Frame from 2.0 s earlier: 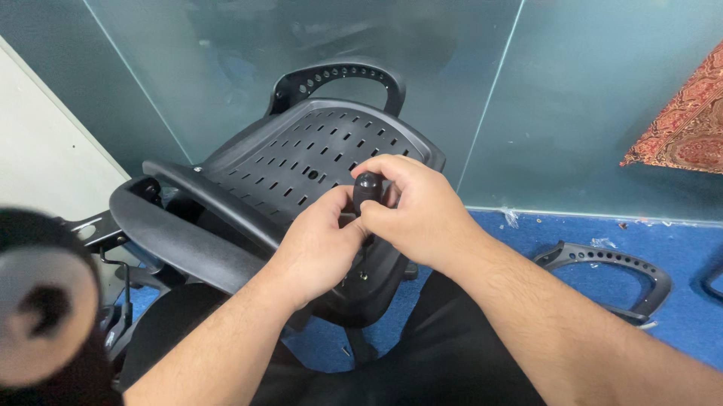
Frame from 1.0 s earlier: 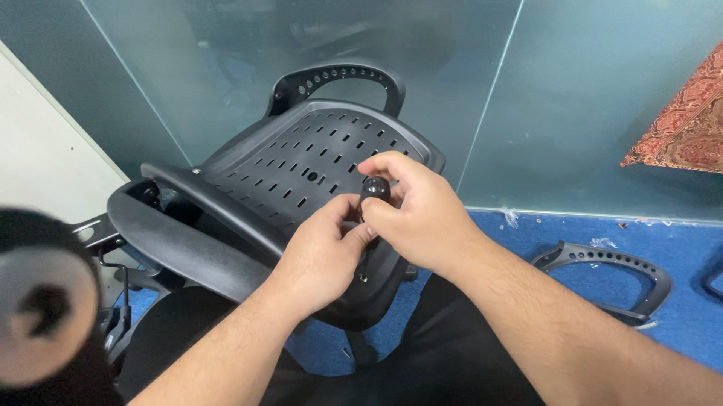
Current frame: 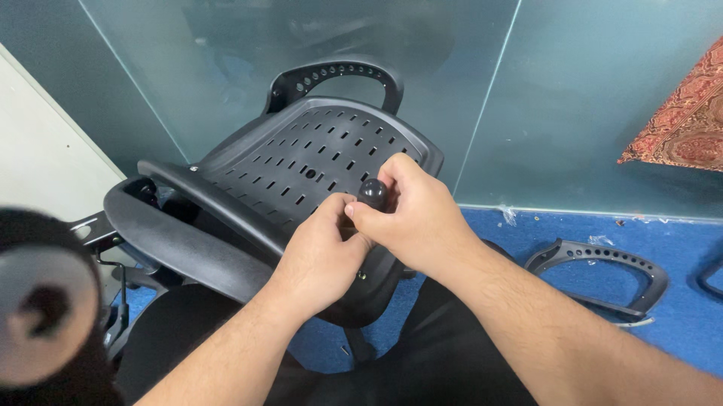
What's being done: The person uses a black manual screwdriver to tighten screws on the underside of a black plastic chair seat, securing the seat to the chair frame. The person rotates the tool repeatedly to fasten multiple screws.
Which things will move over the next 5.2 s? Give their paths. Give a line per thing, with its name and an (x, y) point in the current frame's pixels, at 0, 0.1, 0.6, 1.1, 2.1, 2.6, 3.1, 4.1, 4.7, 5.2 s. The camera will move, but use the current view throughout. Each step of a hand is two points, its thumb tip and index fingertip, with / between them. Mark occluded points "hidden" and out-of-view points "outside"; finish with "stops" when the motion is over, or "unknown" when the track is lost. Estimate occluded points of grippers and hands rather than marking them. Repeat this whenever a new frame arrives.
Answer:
black screwdriver: (371, 203) (371, 202) (365, 203) (370, 205) (391, 203) (389, 187) (377, 194) (356, 192) (343, 189) (340, 193)
left hand: (372, 229)/(364, 207) (369, 227)/(364, 211) (368, 227)/(366, 213) (370, 227)/(363, 214) (317, 266)/(307, 231) (325, 295)/(315, 254) (326, 297)/(312, 259) (350, 222)/(363, 222) (348, 221)/(359, 212) (353, 212)/(341, 185)
right hand: (355, 210)/(382, 197) (357, 210)/(364, 182) (362, 209)/(360, 175) (360, 216)/(377, 198) (388, 195)/(402, 174) (385, 161)/(395, 142) (364, 177)/(376, 151) (364, 175)/(354, 127) (347, 172)/(348, 135) (354, 168)/(326, 128)

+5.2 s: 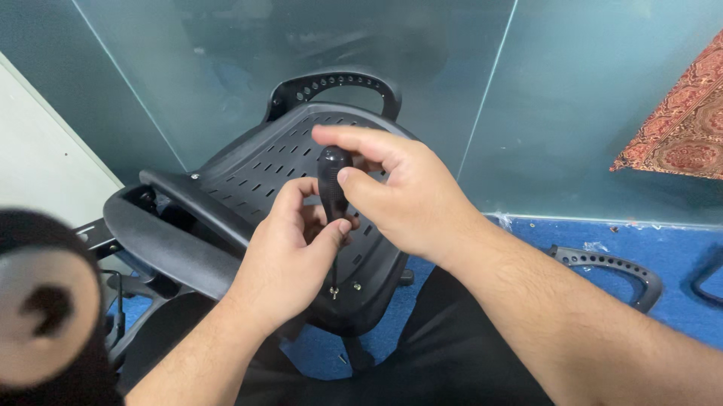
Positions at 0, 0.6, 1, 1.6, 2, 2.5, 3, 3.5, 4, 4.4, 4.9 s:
left hand: (347, 220)/(335, 193) (355, 217)/(343, 205) (353, 212)/(344, 209) (353, 212)/(345, 189) (347, 211)/(344, 204) (345, 208)/(343, 200) (343, 213)/(343, 200) (353, 214)/(344, 198) (353, 207)/(344, 195) (356, 213)/(339, 187) (358, 214)/(349, 193)
right hand: (348, 175)/(319, 136) (349, 176)/(331, 138) (357, 176)/(328, 131) (343, 176)/(331, 143) (357, 178)/(329, 135) (359, 183)/(331, 141) (359, 179)/(330, 136) (367, 181)/(335, 132) (356, 182)/(335, 132) (338, 185)/(340, 147) (346, 188)/(336, 147)

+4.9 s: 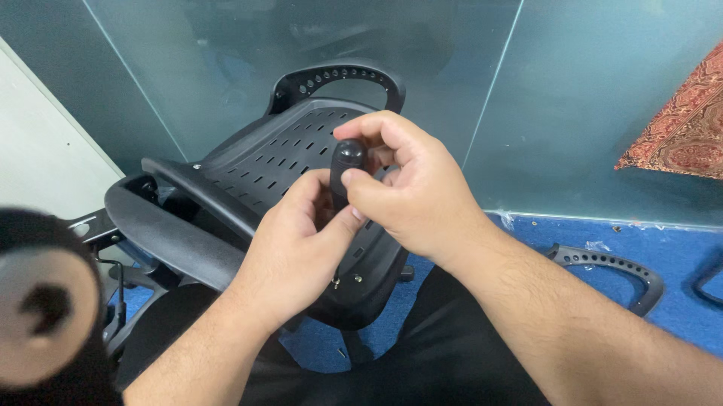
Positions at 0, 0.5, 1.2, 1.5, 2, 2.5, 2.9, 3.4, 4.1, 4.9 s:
left hand: (363, 208)/(353, 186) (357, 201)/(350, 186) (359, 205)/(344, 180) (355, 198)/(354, 183) (351, 201)/(350, 186) (361, 206)/(359, 188) (360, 205)/(353, 183) (342, 189)/(342, 182) (356, 212)/(345, 189) (348, 201)/(359, 188)
right hand: (351, 182)/(341, 139) (357, 178)/(336, 137) (338, 183)/(346, 143) (353, 176)/(328, 135) (362, 184)/(332, 135) (361, 186)/(341, 127) (341, 184)/(353, 156) (345, 186)/(354, 148) (338, 189)/(354, 154) (351, 183)/(332, 150)

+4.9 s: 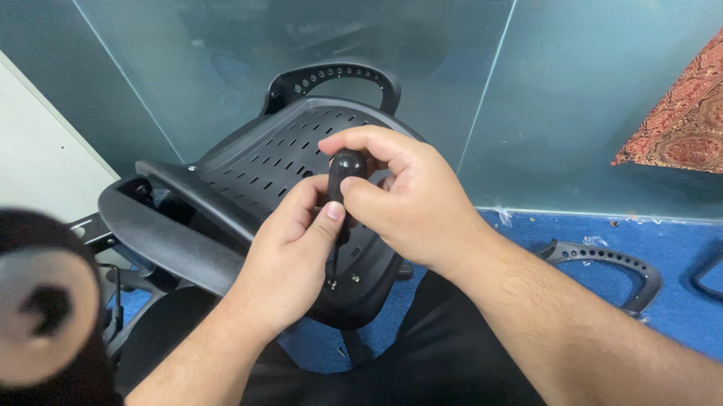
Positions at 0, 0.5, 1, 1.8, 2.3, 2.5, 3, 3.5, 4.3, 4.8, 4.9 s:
left hand: (343, 204)/(355, 190) (346, 203)/(355, 188) (351, 211)/(351, 193) (357, 220)/(345, 198) (366, 226)/(346, 201) (351, 212)/(350, 194) (351, 215)/(350, 195) (349, 218)/(341, 196) (354, 216)/(353, 192) (345, 204)/(357, 193) (356, 220)/(348, 189)
right hand: (346, 186)/(326, 152) (355, 194)/(328, 150) (352, 182)/(333, 140) (329, 200)/(342, 170) (335, 192)/(357, 167) (352, 184)/(337, 142) (355, 183)/(337, 137) (338, 191)/(341, 159) (347, 186)/(336, 148) (350, 190)/(337, 154) (343, 190)/(348, 161)

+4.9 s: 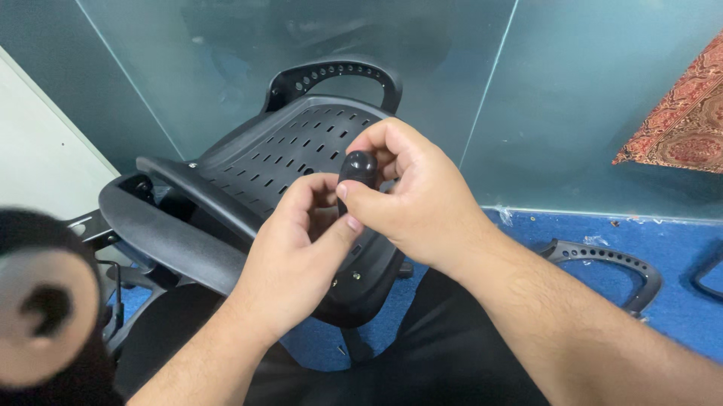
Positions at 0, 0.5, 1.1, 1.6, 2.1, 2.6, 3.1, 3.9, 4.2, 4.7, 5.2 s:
black screwdriver: (351, 188) (347, 188) (346, 189) (356, 189) (349, 189) (349, 193) (337, 194) (346, 197) stops
left hand: (358, 219)/(349, 188) (353, 217)/(347, 184) (355, 221)/(347, 202) (355, 223)/(349, 201) (360, 217)/(348, 201) (358, 221)/(345, 200) (350, 214)/(340, 181) (350, 213)/(352, 196) (358, 221)/(345, 200) (365, 222)/(360, 203) (348, 209)/(366, 200)
right hand: (345, 189)/(350, 160) (343, 194)/(348, 163) (335, 199)/(350, 166) (343, 195)/(361, 173) (341, 200)/(353, 169) (336, 206)/(353, 175) (341, 205)/(343, 171) (357, 192)/(336, 152) (338, 201)/(343, 172) (347, 194)/(328, 166) (350, 190)/(331, 162)

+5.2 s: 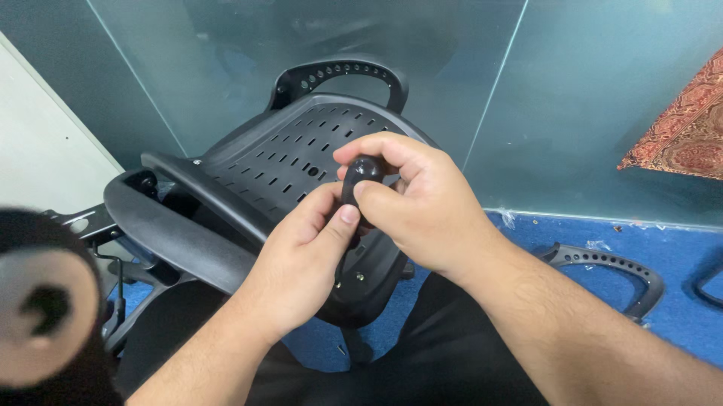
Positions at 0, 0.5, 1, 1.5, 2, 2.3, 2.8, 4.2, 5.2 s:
left hand: (355, 207)/(373, 199) (353, 210)/(361, 196) (359, 203)/(363, 185) (362, 217)/(360, 197) (360, 217)/(359, 197) (371, 228)/(360, 198) (367, 222)/(356, 196) (365, 231)/(355, 216) (372, 222)/(361, 200)
right hand: (358, 189)/(340, 160) (361, 193)/(341, 158) (358, 194)/(339, 151) (346, 186)/(342, 141) (347, 193)/(348, 157) (345, 190)/(358, 173) (355, 204)/(358, 179) (352, 199)/(366, 184) (343, 199)/(363, 178)

